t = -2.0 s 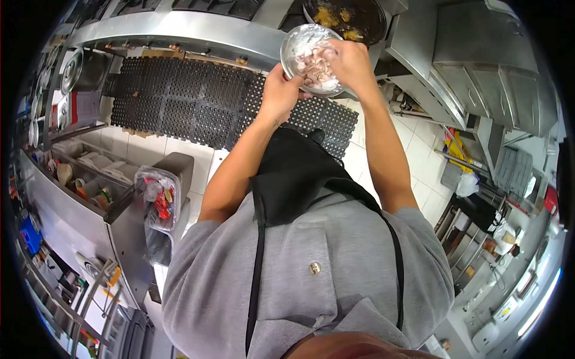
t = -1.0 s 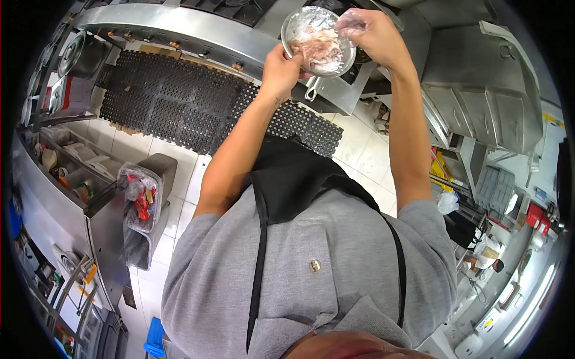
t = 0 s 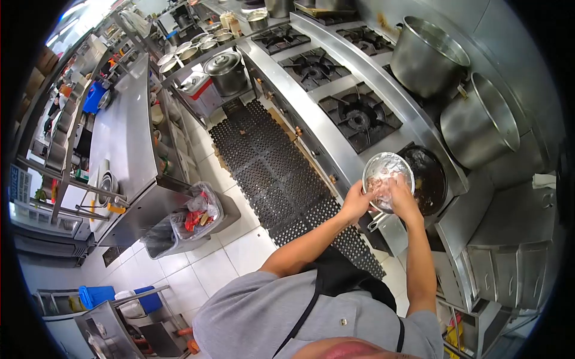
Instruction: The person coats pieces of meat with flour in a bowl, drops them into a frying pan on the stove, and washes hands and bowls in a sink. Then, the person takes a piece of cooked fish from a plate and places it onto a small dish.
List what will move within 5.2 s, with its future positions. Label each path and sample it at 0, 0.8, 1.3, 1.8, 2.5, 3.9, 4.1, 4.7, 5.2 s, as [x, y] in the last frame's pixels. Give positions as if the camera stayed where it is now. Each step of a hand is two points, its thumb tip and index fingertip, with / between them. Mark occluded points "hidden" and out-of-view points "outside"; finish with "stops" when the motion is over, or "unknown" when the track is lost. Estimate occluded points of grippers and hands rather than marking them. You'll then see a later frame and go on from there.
floury steel mixing bowl: [388, 181] [389, 178] [394, 179] [382, 182] [354, 180] [360, 178] [357, 177] [387, 202] [408, 173]
clump of floured raw meat: hidden [396, 177] [415, 171] [402, 177] [426, 193] [424, 183] [424, 177] hidden hidden
clump of floured raw meat: hidden hidden hidden hidden hidden hidden hidden [374, 203] [426, 157]
left hand: [376, 191]/[376, 184] [377, 189]/[378, 181] [381, 187]/[381, 183] [370, 191]/[371, 185] [341, 190]/[342, 184] [347, 185]/[350, 178] [344, 186]/[346, 179] [371, 207]/[375, 201] [395, 176]/[397, 172]
right hand: [393, 192]/[391, 182] [398, 178]/[397, 167] [418, 173]/[416, 163] [407, 178]/[403, 173] [433, 192]/[435, 189] [428, 181]/[430, 178] [439, 172]/[440, 165] [378, 202]/[380, 193] [436, 163]/[434, 159]

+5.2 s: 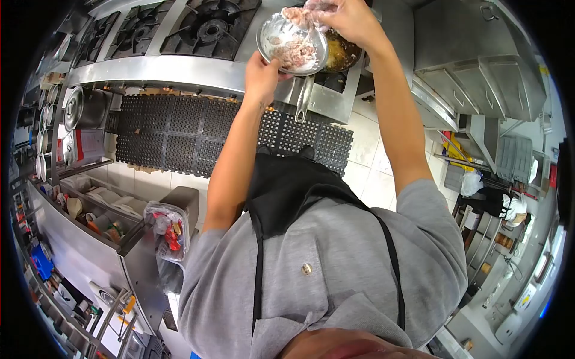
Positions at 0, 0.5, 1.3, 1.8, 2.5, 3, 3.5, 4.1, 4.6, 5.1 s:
floury steel mixing bowl: [293, 45] [281, 42] [227, 98] [223, 99] [237, 91] [274, 73] [273, 44] [242, 55] [229, 77] [284, 60]
clump of floured raw meat: [298, 16] outside [300, 22] [312, 17] hidden hidden hidden hidden hidden hidden
clump of floured raw meat: hidden hidden hidden hidden hidden [280, 80] [296, 13] [296, 16] hidden hidden
left hand: [279, 59]/[278, 52] [268, 56]/[267, 50] [221, 120]/[217, 113] [217, 122]/[214, 115] [231, 114]/[226, 103] [265, 90]/[264, 83] [264, 56]/[263, 54] [235, 69]/[233, 67] [223, 97]/[219, 90] [276, 74]/[271, 66]
right hand: [318, 14]/[312, 11] outside [302, 19]/[303, 17] [314, 14]/[319, 11] [342, 22]/[342, 18] [290, 77]/[283, 74] [310, 2]/[305, 1] [300, 10]/[299, 9] [300, 8]/[296, 5] [293, 63]/[293, 57]

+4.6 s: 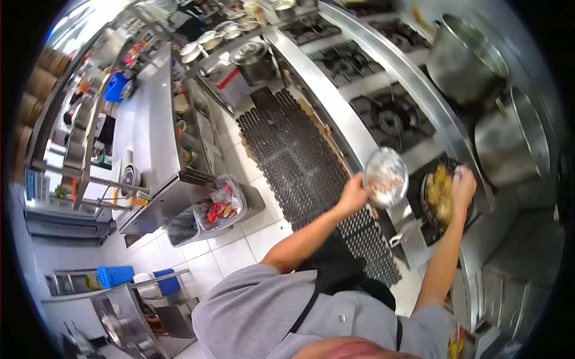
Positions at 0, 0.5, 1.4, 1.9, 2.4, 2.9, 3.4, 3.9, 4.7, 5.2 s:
floury steel mixing bowl: [386, 178] [425, 202] [412, 190] [415, 207] [419, 215] [406, 200] [402, 204] [407, 220] [407, 217] [410, 204]
clump of floured raw meat: hidden [426, 210] [465, 198] hidden hidden hidden hidden hidden hidden hidden
clump of floured raw meat: hidden hidden [411, 199] [408, 218] [426, 217] [441, 214] hidden hidden hidden hidden
left hand: [372, 186]/[373, 179] [414, 207]/[415, 198] [397, 199]/[400, 189] [399, 216]/[403, 208] [403, 222]/[407, 214] [391, 207]/[393, 199] [385, 210]/[389, 201] [383, 230]/[390, 222] [386, 224]/[390, 218] [394, 210]/[397, 202]
right hand: [458, 173]/[458, 169] [426, 207]/[429, 203] [469, 194]/[469, 192] [421, 219]/[426, 208] [422, 221]/[425, 216] [443, 214]/[443, 212] [456, 237]/[457, 233] [400, 225]/[404, 212] [403, 218]/[404, 210] [437, 205]/[440, 199]

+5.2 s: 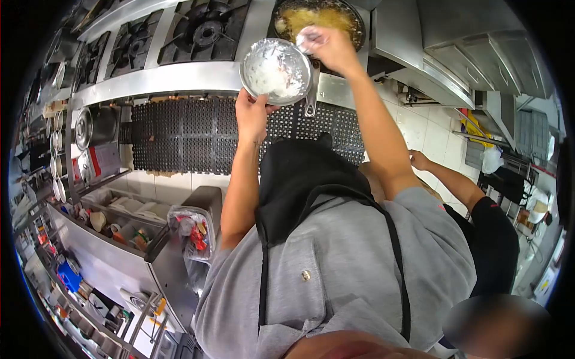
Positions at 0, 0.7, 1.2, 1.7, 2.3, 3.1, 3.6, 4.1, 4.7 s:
floury steel mixing bowl: [276, 72] [266, 77] [271, 83] [286, 81] [285, 68] [277, 109] [302, 116] [324, 117] [333, 115]
small floured meat scraps: hidden hidden hidden [289, 83] [300, 46] hidden hidden hidden hidden
left hand: [266, 95]/[263, 85] [258, 101]/[254, 91] [266, 107]/[261, 97] [279, 104]/[275, 95] [278, 92]/[273, 81] [271, 137]/[264, 127] [291, 141]/[284, 129] [311, 138]/[305, 128] [320, 136]/[314, 129]
right hand: [301, 44]/[299, 36] [300, 60]/[288, 54] [289, 81]/[284, 76] [298, 91]/[297, 89] [307, 45]/[304, 40] [379, 52]/[377, 43] [323, 114]/[318, 105] [341, 123]/[335, 113] [349, 125]/[341, 114]

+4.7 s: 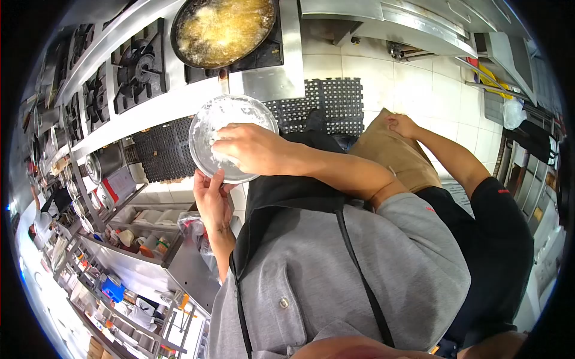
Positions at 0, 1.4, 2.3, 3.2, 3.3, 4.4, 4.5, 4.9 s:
floury steel mixing bowl: [234, 138] [191, 146] [177, 183] [200, 146] [235, 135] [495, 89] [506, 85] [510, 49]
left hand: [220, 170]/[214, 163] [183, 184]/[178, 179] [179, 216]/[178, 218] [175, 182]/[172, 183] [201, 161]/[193, 167] [502, 89]/[502, 86] [512, 83]/[512, 80] [514, 49]/[513, 46]
right hand: [235, 156]/[219, 149] [194, 180]/[181, 177] [166, 213]/[161, 213] [179, 186]/[174, 181] [208, 173]/[206, 165] [519, 143]/[518, 141] [521, 147]/[520, 146] [530, 134]/[528, 134]

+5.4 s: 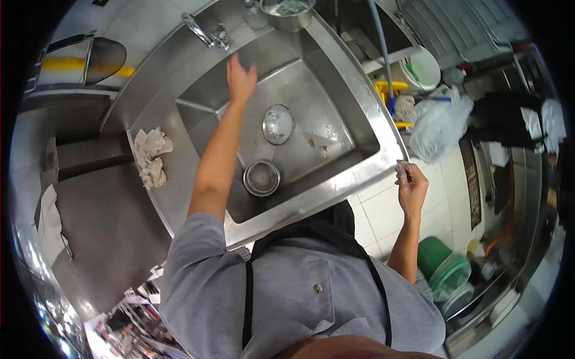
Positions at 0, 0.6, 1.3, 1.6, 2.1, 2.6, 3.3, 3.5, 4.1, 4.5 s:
floury steel mixing bowl: [278, 125] [278, 125] [278, 125] [278, 125] [278, 125] [277, 125] [275, 109] stops
chrome faucet handle: [220, 34] [227, 36] [222, 40] [222, 40] [222, 40] [222, 40] [222, 40] [222, 40] [222, 40] [210, 49]
left hand: [257, 65]/[237, 53] [247, 51]/[241, 40] [227, 109]/[238, 107] [234, 85]/[248, 79] [237, 67]/[244, 68] [227, 141]/[232, 138] [235, 79]/[241, 69] [235, 73]/[237, 70] [211, 100]/[210, 101] [292, 299]/[293, 296]
right hand: [401, 170]/[400, 166] [308, 85]/[306, 81] [232, 69]/[233, 73] [227, 72]/[222, 78] [241, 73]/[237, 75] [284, 108]/[285, 102] [238, 75]/[236, 75] [236, 70]/[238, 75] [225, 62]/[229, 58] [214, 36]/[216, 37]

